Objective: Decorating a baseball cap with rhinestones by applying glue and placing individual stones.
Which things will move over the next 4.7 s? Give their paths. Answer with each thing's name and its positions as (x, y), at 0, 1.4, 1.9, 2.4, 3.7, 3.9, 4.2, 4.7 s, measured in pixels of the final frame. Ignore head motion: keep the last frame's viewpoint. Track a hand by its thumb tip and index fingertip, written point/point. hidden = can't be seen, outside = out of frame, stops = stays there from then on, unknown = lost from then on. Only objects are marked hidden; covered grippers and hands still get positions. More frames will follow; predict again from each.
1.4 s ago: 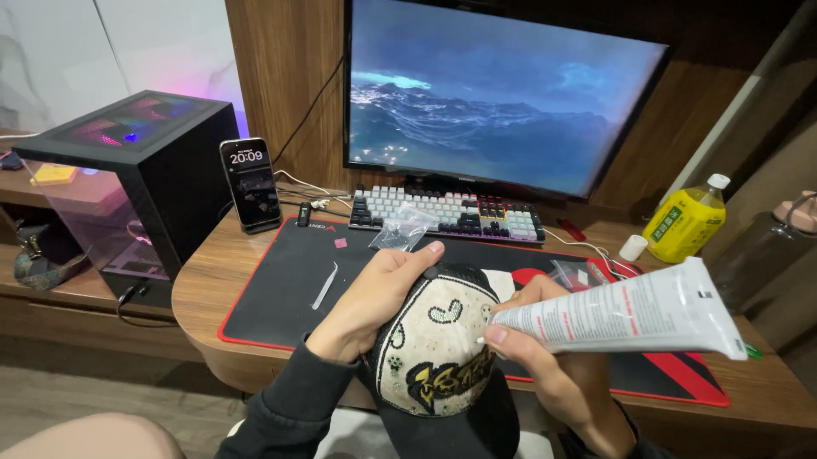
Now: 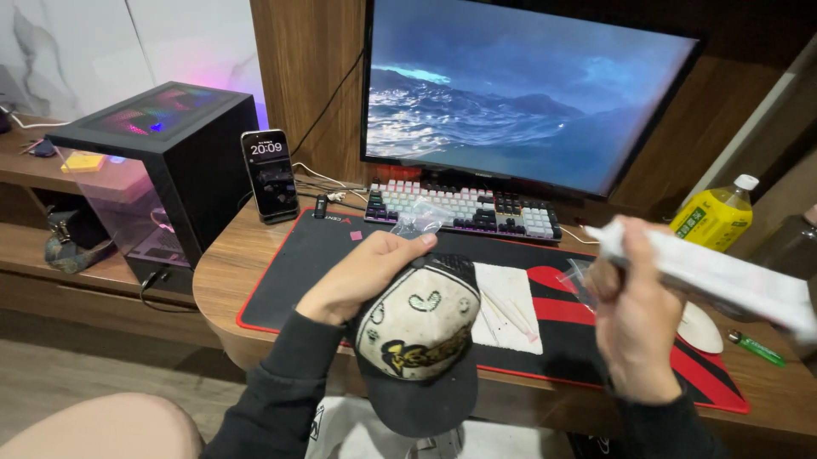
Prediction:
black and cream baseball cap: (419, 338) (303, 268) (294, 229) (323, 224) (393, 248) (382, 242) (377, 242) (421, 267)
B-7000 glue tube: (702, 274) (550, 280) (576, 309) stops
white cotton swab: hidden hidden hidden hidden hidden (535, 290) (536, 292) (544, 274)
left hand: (435, 237)/(406, 282) (284, 183)/(288, 199) (251, 166)/(268, 175) (264, 171)/(268, 177) (340, 182)/(350, 164) (324, 177)/(335, 158) (322, 174)/(333, 155) (380, 196)/(385, 180)
right hand: (630, 222)/(627, 239) (529, 285)/(535, 254) (498, 295)/(498, 294) (522, 303)/(522, 309) (531, 309)/(518, 298) (534, 297)/(522, 277) (521, 277)/(514, 252) (539, 291)/(539, 276)

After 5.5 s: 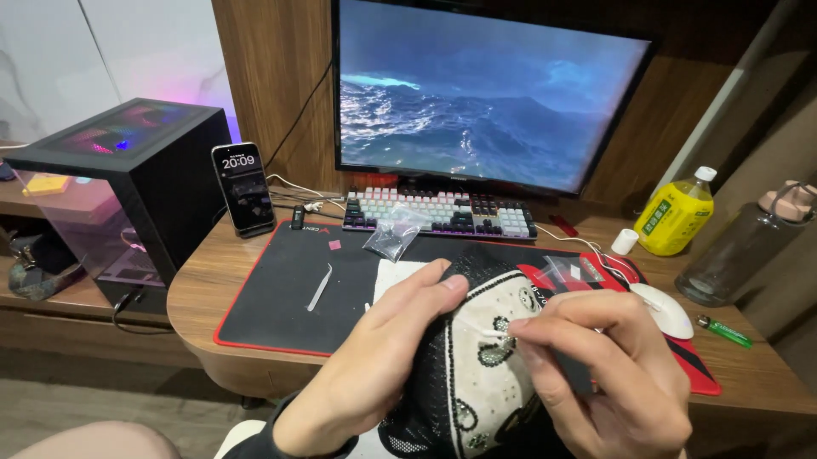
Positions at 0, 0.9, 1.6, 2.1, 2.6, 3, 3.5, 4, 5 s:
black and cream baseball cap: (475, 363) (469, 361) (359, 260) (325, 246) (346, 252) (343, 251) (318, 243) (321, 245) (474, 360)
white cotton swab: (500, 334) (494, 332) (517, 291) (521, 309) (524, 326) stops
white rhinestone picker pen with pink end: (481, 319) (481, 319) (481, 319) (474, 315) (443, 288) (491, 272) (453, 264) (448, 263) (683, 321)
left hand: (458, 285)/(449, 266) (462, 280)/(448, 265) (322, 202)/(310, 228) (271, 184)/(287, 205) (300, 194)/(316, 210) (290, 188)/(300, 202) (258, 189)/(276, 207) (263, 190)/(282, 207) (449, 286)/(437, 269)
right hand: (524, 334)/(524, 320) (512, 333)/(502, 323) (516, 277)/(509, 279) (479, 310)/(476, 294) (503, 271)/(473, 256) (485, 256)/(473, 235) (437, 272)/(441, 278) (432, 276)/(436, 284) (540, 311)/(531, 314)

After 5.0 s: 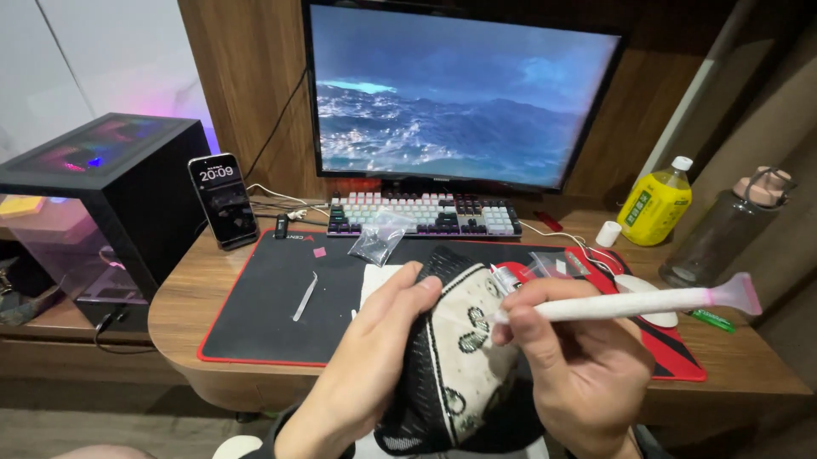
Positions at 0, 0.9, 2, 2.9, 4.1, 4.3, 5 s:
black and cream baseball cap: (460, 357) (458, 362) (372, 323) (261, 274) (353, 298) (423, 346) (432, 375)
white rhinestone picker pen with pink end: (625, 305) (580, 327) (561, 227) (446, 264) (547, 221) (585, 252) (555, 287)
left hand: (430, 285)/(420, 269) (441, 288)/(426, 270) (341, 223)/(358, 238) (178, 204)/(181, 202) (317, 223)/(331, 225) (402, 264)/(389, 285) (439, 287)/(401, 319)
right hand: (518, 304)/(511, 308) (490, 328)/(490, 320) (524, 223)/(515, 230) (426, 277)/(425, 287) (506, 224)/(496, 236) (524, 258)/(514, 275) (479, 303)/(479, 310)

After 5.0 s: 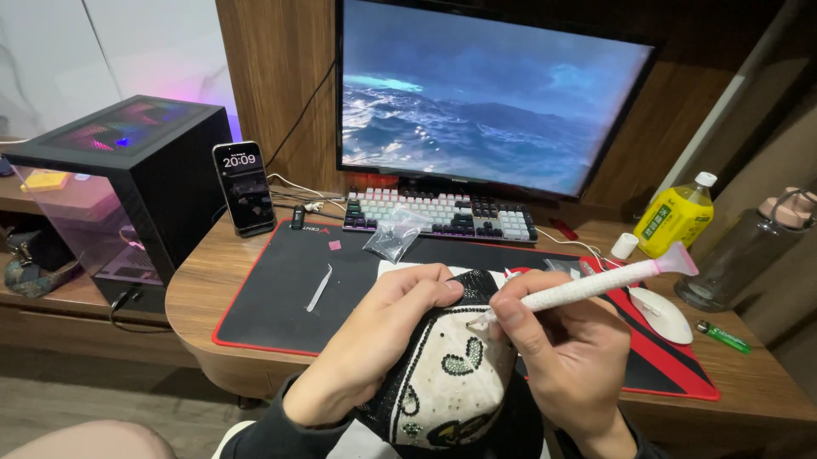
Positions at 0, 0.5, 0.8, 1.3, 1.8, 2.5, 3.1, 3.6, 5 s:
black and cream baseball cap: (449, 370) (449, 367) (448, 365) (338, 277) (272, 254) (278, 256) (322, 273) (424, 329) (438, 347)
white rhinestone picker pen with pink end: (583, 288) (577, 287) (597, 282) (544, 228) (463, 263) (459, 265) (492, 247) (568, 265) (594, 304)
left hand: (460, 284)/(421, 312) (458, 280)/(416, 306) (458, 280)/(414, 304) (304, 197)/(312, 200) (208, 183)/(215, 185) (215, 184)/(220, 189) (283, 191)/(288, 195) (408, 247)/(403, 266) (423, 253)/(402, 274)
right hand: (502, 301)/(501, 308) (495, 297)/(494, 307) (517, 291)/(509, 298) (506, 229)/(497, 241) (441, 270)/(440, 275) (439, 271)/(437, 279) (459, 253)/(458, 256) (501, 270)/(495, 285) (510, 305)/(503, 318)

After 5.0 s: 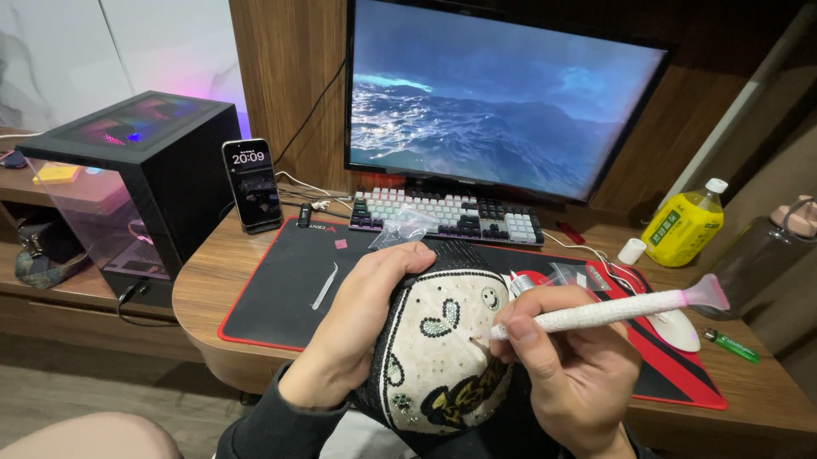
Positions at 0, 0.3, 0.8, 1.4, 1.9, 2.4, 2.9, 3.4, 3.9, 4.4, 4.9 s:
black and cream baseball cap: (444, 351) (444, 346) (416, 318) (287, 248) (291, 249) (299, 249) (315, 257) (431, 321) (437, 319) stops
white rhinestone picker pen with pink end: (603, 312) (594, 309) (614, 258) (474, 268) (468, 270) (464, 271) (481, 264) (575, 250) (565, 292) (566, 306) (558, 310)
left hand: (431, 256)/(409, 277) (430, 254)/(411, 275) (382, 226)/(394, 225) (219, 175)/(225, 180) (217, 173)/(221, 183) (229, 175)/(226, 191) (250, 177)/(254, 188) (411, 235)/(412, 254) (423, 235)/(415, 260) stops
right hand: (517, 312)/(510, 324) (511, 312)/(506, 322) (553, 255)/(542, 269) (447, 275)/(445, 286) (443, 278)/(442, 287) (440, 280)/(438, 286) (454, 269)/(452, 271) (522, 252)/(517, 267) (482, 292)/(481, 301) (487, 297)/(486, 306) (483, 300)/(480, 305)

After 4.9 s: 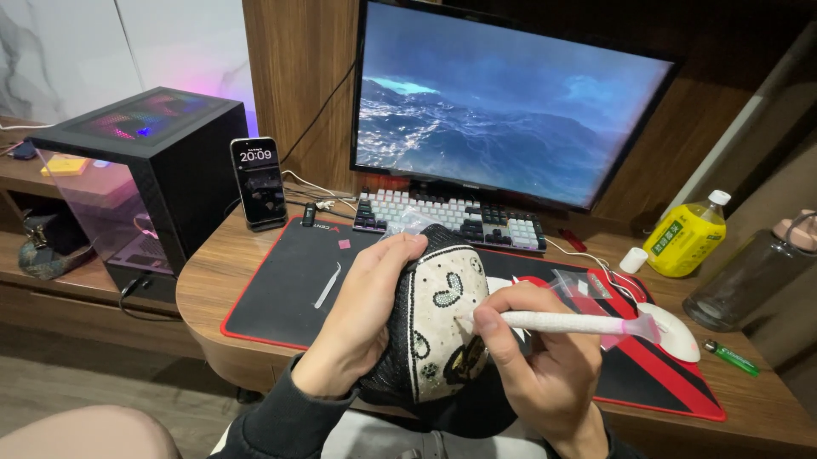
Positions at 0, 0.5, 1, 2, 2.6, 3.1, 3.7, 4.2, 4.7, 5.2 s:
black and cream baseball cap: (440, 325) (441, 325) (350, 261) (316, 250) (322, 251) (335, 256) (431, 317) (454, 340) (448, 339) (447, 332)
white rhinestone picker pen with pink end: (562, 323) (559, 322) (541, 240) (469, 271) (469, 271) (486, 266) (563, 285) (592, 297) (617, 302) (620, 300)
left hand: (423, 240)/(418, 262) (424, 239)/(412, 266) (305, 179)/(320, 182) (255, 172)/(260, 191) (260, 177)/(262, 199) (275, 181)/(281, 197) (408, 236)/(407, 255) (441, 254)/(423, 279) (424, 248)/(432, 249) (418, 239)/(421, 244)
right hand: (487, 310)/(484, 315) (483, 311)/(486, 315) (502, 241)/(498, 248) (445, 278)/(449, 283) (445, 279)/(448, 285) (458, 267)/(459, 272) (493, 284)/(491, 293) (515, 290)/(511, 298) (537, 300)/(526, 310) (541, 295)/(528, 307)

